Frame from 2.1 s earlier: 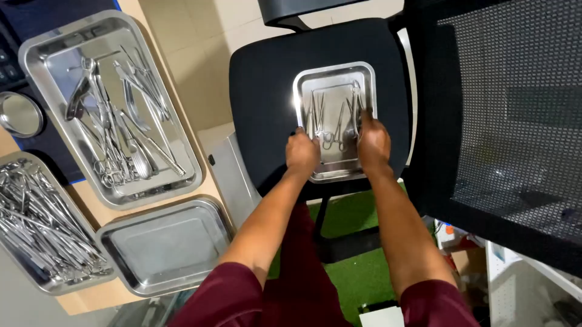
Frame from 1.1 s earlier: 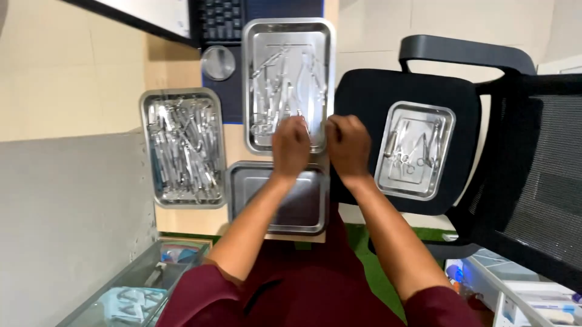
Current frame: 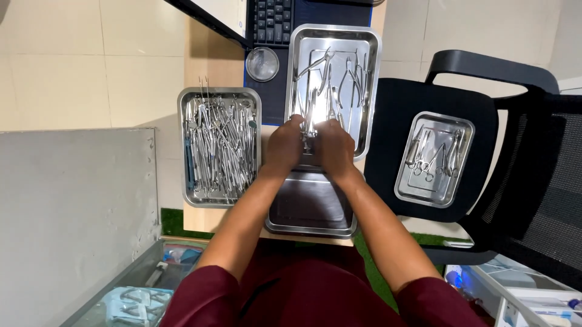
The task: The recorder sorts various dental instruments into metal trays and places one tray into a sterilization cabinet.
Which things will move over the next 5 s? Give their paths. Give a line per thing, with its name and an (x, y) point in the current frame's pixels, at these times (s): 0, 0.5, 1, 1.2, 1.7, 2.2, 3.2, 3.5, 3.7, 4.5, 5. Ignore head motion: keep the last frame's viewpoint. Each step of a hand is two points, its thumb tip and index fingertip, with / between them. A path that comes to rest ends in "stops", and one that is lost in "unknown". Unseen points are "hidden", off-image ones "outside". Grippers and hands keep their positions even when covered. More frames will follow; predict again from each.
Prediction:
steel ring-handled forceps: hidden (309, 122) (315, 127) (318, 127) (335, 128) (357, 128) (389, 134) (394, 135) (398, 136) (439, 159) (439, 154)
left hand: (293, 134)/(301, 121) (309, 135)/(307, 115) (313, 122)/(302, 120) (316, 125)/(302, 121) (314, 121)/(314, 119) (348, 115)/(353, 109) (383, 145)/(383, 127) (389, 144)/(390, 123) (394, 148)/(391, 129) (423, 172)/(411, 161) (427, 169)/(416, 163)
right hand: (317, 139)/(317, 132) (317, 139)/(314, 131) (321, 136)/(321, 133) (322, 136)/(322, 131) (346, 134)/(346, 127) (370, 139)/(374, 132) (388, 160)/(391, 153) (392, 164)/(388, 153) (401, 162)/(391, 151) (442, 174)/(437, 173) (439, 170)/(435, 169)

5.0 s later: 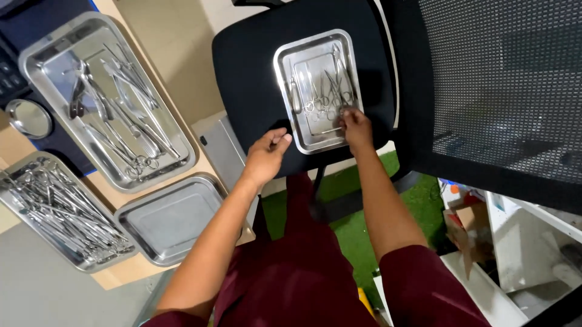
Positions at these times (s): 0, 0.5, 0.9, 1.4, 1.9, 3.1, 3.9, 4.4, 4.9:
slim steel scissors: hidden hidden hidden hidden hidden (356, 176) (412, 245) (370, 228) (372, 159)
left hand: (289, 136)/(285, 130) (308, 163)/(304, 155) (269, 183)/(266, 169) (255, 222)/(255, 211) (352, 265)/(350, 252) (336, 249)/(329, 240) (391, 257)/(395, 246) (372, 228)/(372, 220) (374, 169)/(376, 165)
right hand: (345, 112)/(342, 112) (342, 96)/(343, 94) (330, 116)/(333, 111) (273, 225)/(273, 226) (346, 221)/(346, 219) (359, 183)/(356, 180) (430, 251)/(438, 238) (393, 262)/(400, 253) (385, 188)/(407, 173)

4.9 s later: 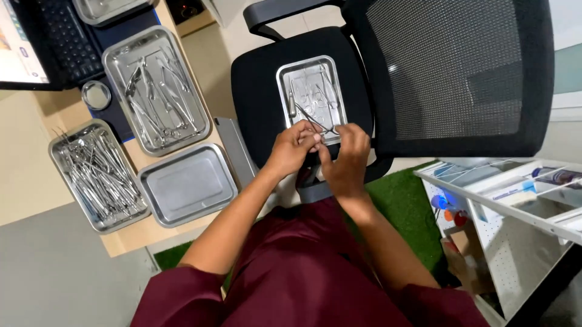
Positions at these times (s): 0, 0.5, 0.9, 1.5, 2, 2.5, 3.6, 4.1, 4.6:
slim steel scissors: (312, 122) (311, 112) (323, 105) (315, 97) (319, 92) hidden hidden hidden hidden
steel hemostat clamp: hidden hidden hidden hidden hidden (314, 91) (293, 64) (291, 66) (297, 59)
left hand: (318, 136)/(320, 134) (313, 124)/(316, 118) (290, 132)/(286, 127) (276, 150)/(271, 145) (254, 140)/(253, 136) (286, 123)/(283, 121) (289, 70)/(294, 65) (293, 75)/(298, 71) (298, 68)/(305, 62)
right hand: (322, 146)/(338, 128) (316, 131)/(320, 112) (320, 120)/(328, 110) (318, 105)/(322, 102) (325, 95)/(327, 91) (319, 98)/(319, 97) (307, 84)/(309, 68) (300, 89)/(302, 67) (304, 86)/(313, 77)

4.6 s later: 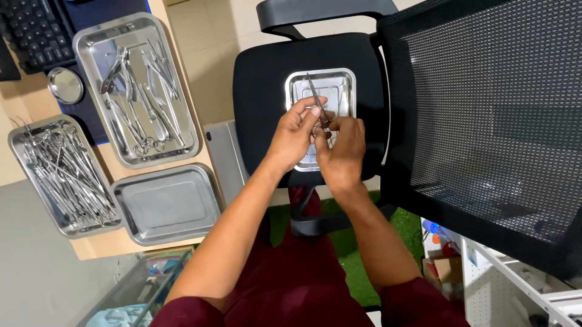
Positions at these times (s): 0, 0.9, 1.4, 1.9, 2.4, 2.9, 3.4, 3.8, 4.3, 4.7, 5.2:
steel hemostat clamp: (318, 107) (311, 117) (307, 117) (307, 117) (307, 117) hidden hidden hidden hidden hidden hidden
small steel hemostat clamp: hidden hidden hidden hidden hidden (314, 107) (298, 116) (294, 109) (294, 110) (302, 119) (320, 123)
left hand: (317, 109)/(326, 100) (284, 146)/(282, 139) (275, 145)/(274, 140) (275, 142)/(274, 138) (288, 141)/(284, 135) (278, 148)/(276, 142) (299, 120)/(299, 115) (291, 105)/(289, 109) (293, 108)/(292, 110) (301, 117)/(296, 109) (318, 286)/(342, 268)
right hand: (320, 131)/(333, 125) (307, 127)/(315, 121) (332, 116)/(329, 115) (322, 121)/(328, 119) (317, 115)/(317, 104) (310, 105)/(307, 104) (299, 123)/(300, 116) (308, 128)/(312, 115) (305, 129)/(305, 112) (308, 129)/(310, 120) (323, 124)/(328, 122)

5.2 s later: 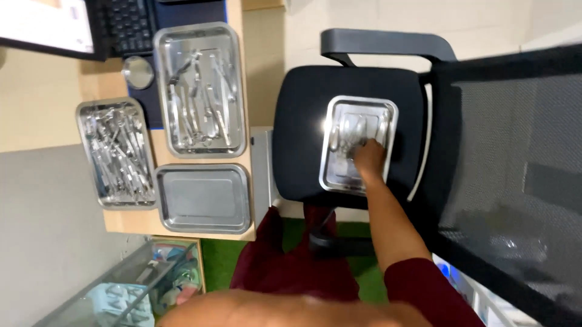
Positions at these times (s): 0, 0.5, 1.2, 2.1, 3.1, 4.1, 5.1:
small steel hemostat clamp: (356, 145) (339, 141) hidden hidden hidden hidden hidden
steel ring-handled clamps: (189, 129) (189, 129) (194, 134) (202, 124) (363, 153) stops
steel needle holder: hidden (350, 112) (350, 112) (350, 112) (350, 112) (373, 115) (183, 186)
left hand: (397, 324)/(414, 309) (280, 250)/(285, 264) (169, 171)/(177, 171) (175, 145)/(177, 136) (317, 178)/(315, 165) (315, 167)/(312, 158) (139, 175)/(158, 158)
right hand: (360, 147)/(365, 146) (344, 138)/(346, 136) (187, 134)/(195, 129) (199, 127)/(210, 133) (363, 156)/(367, 159) (372, 112)/(373, 108) (181, 255)/(181, 251)

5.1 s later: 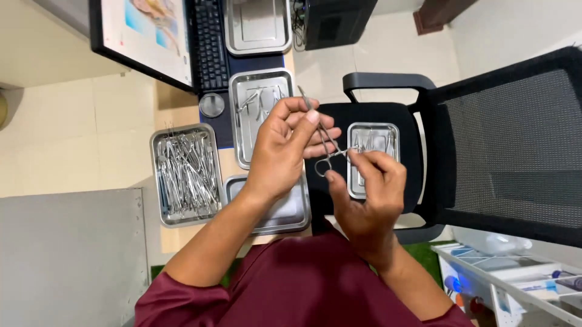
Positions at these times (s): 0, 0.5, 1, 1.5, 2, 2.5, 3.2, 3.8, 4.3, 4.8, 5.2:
steel needle holder: (320, 133) (293, 137) (296, 139) (295, 136) (294, 134) (309, 148) (384, 180) (388, 158) (388, 155) hidden hidden
left hand: (313, 114)/(316, 108) (283, 125)/(286, 117) (290, 138)/(300, 121) (288, 135)/(298, 117) (291, 133)/(299, 117) (308, 148)/(315, 133) (323, 173)/(319, 164) (316, 168)/(312, 161) (287, 155)/(283, 148) (267, 135)/(264, 129) (253, 113)/(238, 94)
right hand: (333, 171)/(352, 153) (298, 168)/(315, 142) (303, 171)/(316, 162) (296, 171)/(312, 159) (289, 173)/(305, 148) (305, 185)/(314, 175) (382, 187)/(383, 193) (392, 159)/(393, 153) (387, 167)/(396, 154) (362, 140)/(365, 130) (263, 110)/(270, 104)

